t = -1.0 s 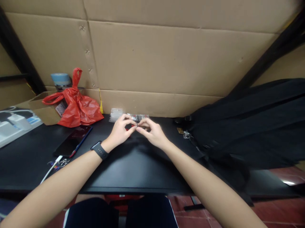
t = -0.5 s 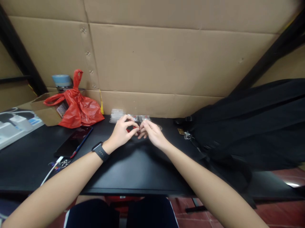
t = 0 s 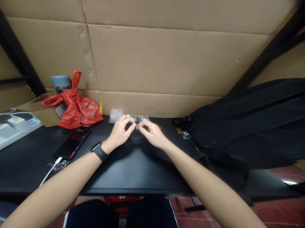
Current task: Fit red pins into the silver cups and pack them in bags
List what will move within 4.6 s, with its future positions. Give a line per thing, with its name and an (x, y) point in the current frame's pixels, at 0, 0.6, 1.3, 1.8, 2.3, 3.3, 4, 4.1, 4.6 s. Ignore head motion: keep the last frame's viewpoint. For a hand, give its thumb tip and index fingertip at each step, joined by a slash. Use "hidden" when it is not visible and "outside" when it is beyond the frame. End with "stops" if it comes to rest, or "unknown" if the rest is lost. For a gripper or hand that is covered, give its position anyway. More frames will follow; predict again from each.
silver cup: (137, 127) (142, 134) (145, 141) stops
silver cup: hidden hidden hidden (157, 127) (155, 128) (136, 124) (136, 126) (137, 126) (136, 134)
red pin: (137, 127) (141, 131) (147, 138) stops
red pin: hidden hidden hidden (133, 137) (134, 132) (134, 125) (138, 128) (139, 128) (136, 131)
left hand: (135, 125)/(135, 127) (140, 134)/(139, 127) (129, 138)/(128, 139) (134, 136)/(131, 139) (134, 131)/(133, 132) (134, 126)/(136, 127) (135, 124)/(137, 123) (138, 129)/(138, 126) (135, 131)/(136, 132)
right hand: (139, 127)/(139, 131) (142, 128)/(142, 131) (146, 136)/(149, 139) (155, 130)/(154, 127) (155, 128)/(154, 126) (136, 133)/(139, 125) (139, 127)/(139, 131) (140, 126)/(140, 131) (145, 145)/(145, 141)

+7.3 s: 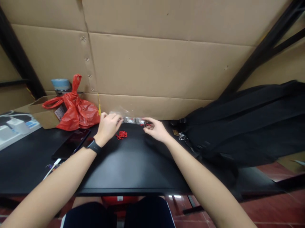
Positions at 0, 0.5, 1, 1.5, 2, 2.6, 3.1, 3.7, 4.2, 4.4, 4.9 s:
silver cup: (148, 125) (156, 123) (151, 135) (145, 133) (140, 130) (138, 130) hidden hidden hidden hidden hidden
silver cup: (146, 125) (155, 123) (150, 135) (145, 132) hidden hidden hidden hidden hidden hidden hidden
small clear plastic bag: (119, 115) (143, 132) (139, 130) (139, 132) (139, 132) (141, 133) (141, 131) (142, 132) (141, 133) (138, 132) (138, 132)
left hand: (122, 121)/(122, 121) (141, 145)/(142, 141) (141, 145)/(144, 139) (140, 147)/(144, 141) (138, 145)/(141, 140) (136, 141)/(136, 136) (132, 134)/(132, 136) (133, 136)/(135, 131) (134, 137)/(138, 130) (131, 133)/(136, 128) (131, 132)/(135, 125)
right hand: (146, 130)/(143, 120) (155, 129)/(152, 122) (149, 141)/(149, 140) (145, 137)/(143, 133) (142, 134)/(141, 132) (145, 136)/(142, 135) (144, 134)/(143, 134) (144, 132)/(145, 137) (142, 136)/(138, 131) (141, 133)/(138, 128) (141, 136)/(139, 127)

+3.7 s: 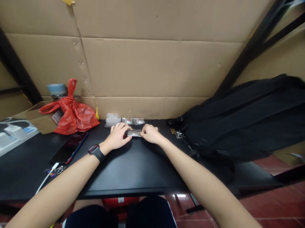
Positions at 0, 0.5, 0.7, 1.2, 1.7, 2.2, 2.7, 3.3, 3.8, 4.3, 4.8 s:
silver cup: (151, 130) (151, 130) (151, 130) (151, 130) (151, 130) (151, 130) (151, 130) (150, 129) (145, 125) (132, 129) (131, 127)
small clear plastic bag: (135, 133) (135, 134) (133, 133) (133, 133) (148, 117) (152, 123) (150, 121) stops
red pin: hidden hidden hidden hidden hidden hidden hidden (124, 134) (128, 133) (131, 129) (130, 126)
left hand: (130, 137)/(132, 132) (131, 137)/(135, 131) (128, 134)/(133, 128) (128, 133)/(132, 126) (127, 128)/(128, 122) (123, 129)/(125, 124) (120, 131)/(123, 131) (124, 133)/(123, 136) (125, 133)/(125, 134) (129, 129)/(130, 130) (130, 126)/(130, 129)
right hand: (141, 133)/(143, 137) (139, 136)/(136, 131) (138, 134)/(135, 129) (138, 137)/(136, 128) (152, 121)/(154, 114) (157, 123)/(157, 120) (150, 125)/(150, 123) (151, 132)/(148, 127) (143, 129)/(142, 123) (132, 136)/(132, 125) (130, 135)/(132, 123)

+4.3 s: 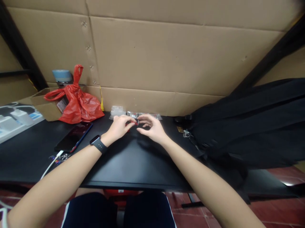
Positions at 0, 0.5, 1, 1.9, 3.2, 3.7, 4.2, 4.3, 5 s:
silver cup: (138, 123) (137, 121) (139, 120) (140, 121) (144, 132) (145, 134) stops
red pin: (136, 123) (136, 120) (138, 121) (139, 122) (147, 130) (146, 133) stops
right hand: (138, 131)/(139, 119) (136, 130)/(139, 117) (139, 128)/(144, 116) (138, 128)/(141, 117) (148, 130)/(150, 131) (157, 124)/(156, 124) (156, 128)/(154, 124) (155, 128)/(154, 124) (154, 123)/(153, 118)

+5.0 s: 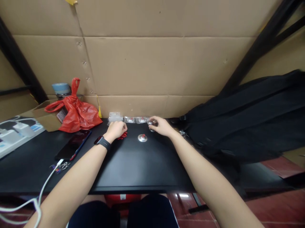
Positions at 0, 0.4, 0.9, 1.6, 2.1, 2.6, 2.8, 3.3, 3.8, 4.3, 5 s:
silver cup: (142, 138) (142, 138) (142, 138) (142, 138) (142, 138) (142, 138) (142, 138) (141, 137) (138, 129) (137, 129) (139, 127)
silver cup: (151, 123) (140, 122) (136, 124) (136, 126) (137, 124) (135, 130) (136, 129) (136, 132) (137, 129) (136, 129) (138, 127)
red pin: hidden (130, 124) (134, 125) (137, 126) (137, 126) (138, 128) (138, 129) hidden hidden hidden (136, 129)
left hand: (125, 129)/(126, 131) (131, 127)/(129, 126) (135, 126)/(137, 128) (135, 127)/(137, 130) (135, 125)/(136, 121) (138, 132)/(140, 128) (138, 130)/(138, 130) (135, 131)/(137, 131) (136, 128)/(136, 127) (136, 129)/(136, 128) (132, 128)/(133, 129)
right hand: (150, 126)/(149, 122) (140, 129)/(139, 120) (136, 131)/(137, 122) (136, 130)/(139, 126) (138, 126)/(141, 129) (139, 128)/(141, 130) (138, 128)/(140, 131) (142, 136)/(143, 137) (138, 129)/(140, 129) (137, 132)/(136, 124) (138, 132)/(137, 124)

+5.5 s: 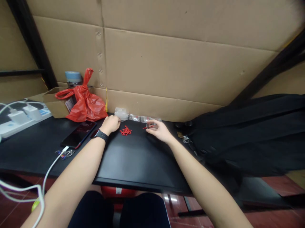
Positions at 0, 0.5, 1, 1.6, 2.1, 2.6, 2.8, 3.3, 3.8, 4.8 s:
silver cup: (150, 125) (153, 123) (158, 121) (156, 131) (153, 131) (149, 132) (147, 131) (144, 127) (143, 126) hidden
silver cup: (148, 125) (151, 123) (156, 121) (155, 131) (152, 131) (148, 132) hidden hidden hidden hidden
small clear plastic bag: hidden (123, 113) (148, 130) (144, 128) (143, 129) (143, 130) (143, 129) (143, 130) (143, 128) (143, 133)
left hand: (120, 123)/(120, 124) (121, 116)/(124, 114) (145, 132)/(143, 132) (146, 139)/(149, 135) (146, 144)/(150, 140) (147, 145)/(151, 141) (146, 145)/(151, 141) (145, 143)/(150, 142) (144, 141)/(147, 133) (143, 136)/(143, 132)
right hand: (146, 131)/(146, 124) (149, 128)/(149, 121) (153, 126)/(154, 117) (154, 136)/(151, 129) (150, 137)/(150, 130) (150, 137)/(149, 129) (149, 134)/(150, 127) (148, 129)/(146, 128) (147, 138)/(147, 134) (145, 135)/(142, 132)

